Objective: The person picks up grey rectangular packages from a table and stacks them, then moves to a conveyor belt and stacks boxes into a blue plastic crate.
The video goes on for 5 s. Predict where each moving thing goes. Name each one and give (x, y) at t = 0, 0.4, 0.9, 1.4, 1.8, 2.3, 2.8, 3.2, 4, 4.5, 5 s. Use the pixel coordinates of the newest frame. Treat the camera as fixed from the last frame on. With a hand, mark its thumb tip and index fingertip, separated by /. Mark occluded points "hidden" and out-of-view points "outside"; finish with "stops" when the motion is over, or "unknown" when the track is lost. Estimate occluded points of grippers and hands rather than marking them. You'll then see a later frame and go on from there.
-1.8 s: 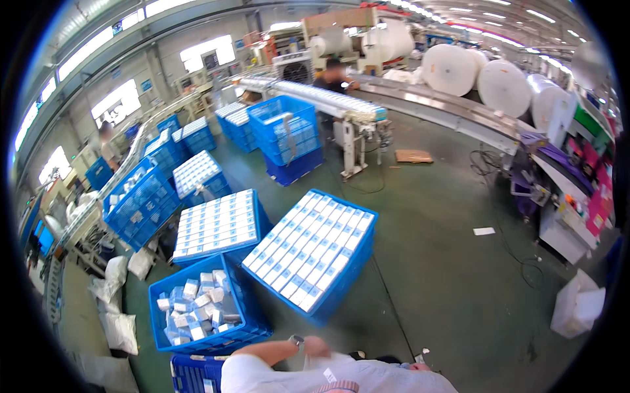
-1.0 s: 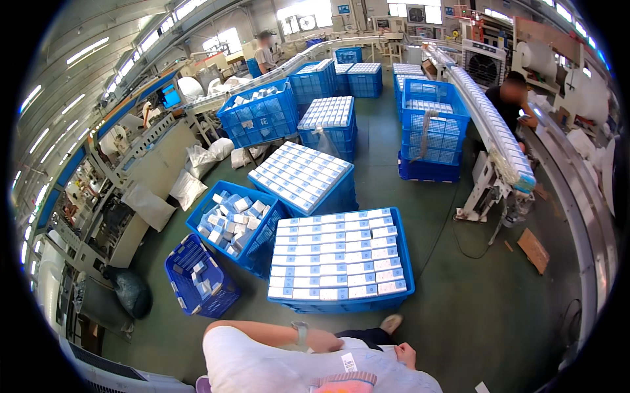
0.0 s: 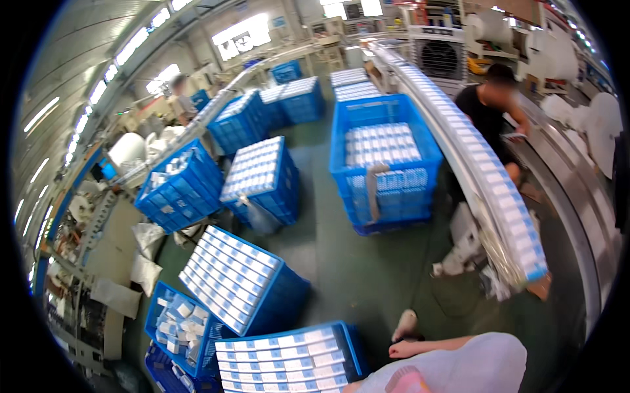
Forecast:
row of eight blue-and-white tissue packs: (512, 211) (512, 211) (504, 219) (505, 210) (501, 204) (510, 218) (497, 121) (391, 128) (393, 160) stops
row of six blue-and-white tissue packs: hidden hidden (465, 136) (465, 136) (465, 136) (465, 136) (465, 136) (465, 136) (465, 136) (497, 201) (498, 217)
left hand: (378, 378)/(376, 376) (398, 304)/(394, 304) (456, 194)/(459, 191) (484, 169)/(488, 163) (489, 179)/(489, 165) (499, 188)/(496, 180) (459, 104)/(453, 95) (367, 128)/(357, 127) (389, 153)/(384, 144) (486, 171)/(489, 159) (496, 190)/(496, 180)
right hand: (388, 356)/(389, 355) (421, 239)/(419, 237) (527, 265)/(537, 267) (531, 258)/(531, 276) (513, 240)/(529, 250) (521, 250)/(532, 262) (542, 158)/(558, 154) (422, 124)/(430, 120) (415, 152)/(419, 142) (507, 208)/(521, 212) (511, 220)/(522, 232)

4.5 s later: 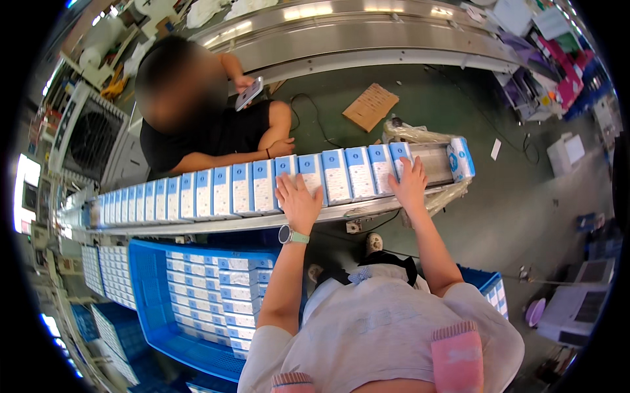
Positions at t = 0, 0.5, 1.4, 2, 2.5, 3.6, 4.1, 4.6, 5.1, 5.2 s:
row of six blue-and-white tissue packs: (346, 174) (358, 173) (257, 292) (285, 298) (277, 300) (268, 302) stops
row of eight blue-and-white tissue packs: (205, 194) (205, 194) (205, 194) (205, 194) (205, 194) (205, 194) (353, 170) (347, 171) (359, 170) (363, 169)
left hand: (319, 190)/(298, 176) (343, 177)/(317, 165) (253, 345)/(235, 352) (281, 323)/(278, 329) (261, 323)/(250, 325) (217, 258)/(207, 255) (298, 183)/(284, 170) (310, 182)/(283, 171) (324, 176)/(300, 167) (329, 175)/(306, 165)
right hand: (387, 177)/(401, 158) (395, 171)/(408, 157) (268, 280)/(262, 247) (283, 283)/(276, 265) (282, 286)/(275, 278) (345, 206)/(345, 196) (431, 150)/(445, 149) (403, 172)/(420, 151) (412, 171)/(423, 157) (414, 170)/(424, 156)

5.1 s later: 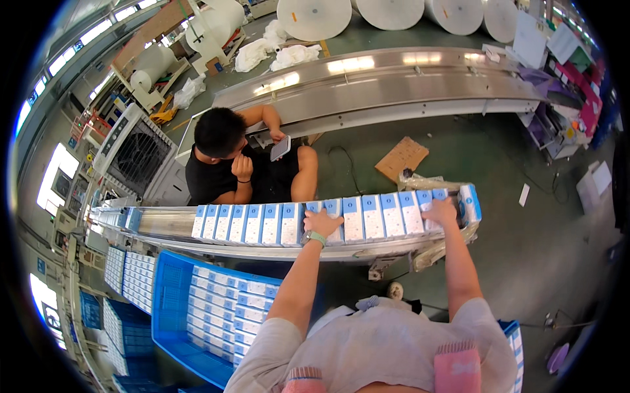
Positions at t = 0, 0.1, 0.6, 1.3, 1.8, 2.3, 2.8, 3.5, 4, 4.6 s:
row of eight blue-and-white tissue packs: (375, 216) (377, 216) (294, 213) (203, 326) (227, 321) stops
row of eight blue-and-white tissue packs: (244, 224) (244, 224) (244, 224) (244, 224) (244, 224) (244, 224) (357, 217) (307, 209) (301, 193) (301, 195)
left hand: (341, 220)/(322, 211) (345, 219)/(327, 210) (262, 238)/(239, 234) (208, 349)/(203, 356) (235, 348)/(228, 355) (236, 327)/(222, 325) (299, 236)/(287, 220) (266, 249)/(255, 240) (294, 265)/(292, 264) (296, 264)/(294, 263)
right hand: (423, 217)/(435, 204) (424, 216)/(436, 203) (386, 181)/(399, 153) (218, 295)/(215, 281) (245, 297)/(238, 284) (272, 306)/(268, 300) (420, 203)/(427, 200) (370, 200)/(375, 192) (352, 191)/(358, 185) (354, 191)/(359, 186)

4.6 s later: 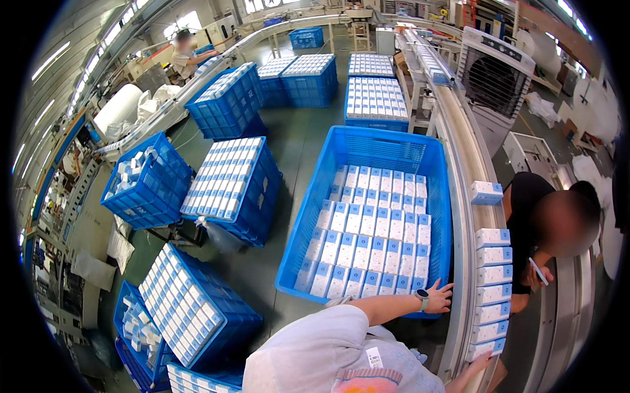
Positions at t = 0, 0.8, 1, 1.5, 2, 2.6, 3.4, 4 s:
row of eight blue-and-white tissue packs: (492, 290) (490, 311) (486, 319) (490, 336) (483, 346) (513, 313) (382, 187) (379, 195)
left hand: (447, 310)/(446, 306) (462, 262)/(469, 255) (480, 236)/(490, 215) (484, 286)/(496, 270) (483, 315)/(490, 294) (498, 292)/(501, 273) (354, 186)/(344, 181) (350, 224)/(343, 210)
right hand: (492, 350)/(493, 352) (475, 372)/(480, 378) (470, 379)/(477, 386) (462, 378)/(471, 388) (466, 386)/outside (506, 378)/(514, 385) (415, 197)/(426, 195) (403, 241)/(413, 228)

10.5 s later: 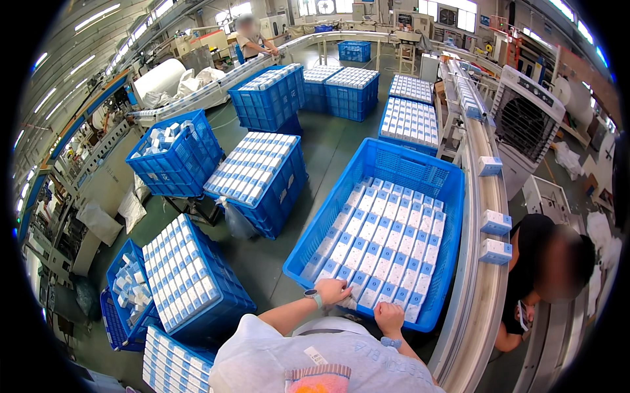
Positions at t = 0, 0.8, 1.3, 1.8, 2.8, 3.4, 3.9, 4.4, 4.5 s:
bunch of three blue-and-white tissue packs: (496, 223) (496, 223) (496, 223) (496, 223) (496, 223) (544, 338) (497, 233) (345, 231) (350, 228)
left hand: (351, 289)/(343, 290) (351, 289)/(342, 290) (351, 289)/(343, 290) (347, 281)/(343, 282) (408, 270)/(415, 258) (479, 296)/(493, 269) (473, 282)/(476, 245) (314, 270)/(316, 249) (328, 263)/(332, 246)

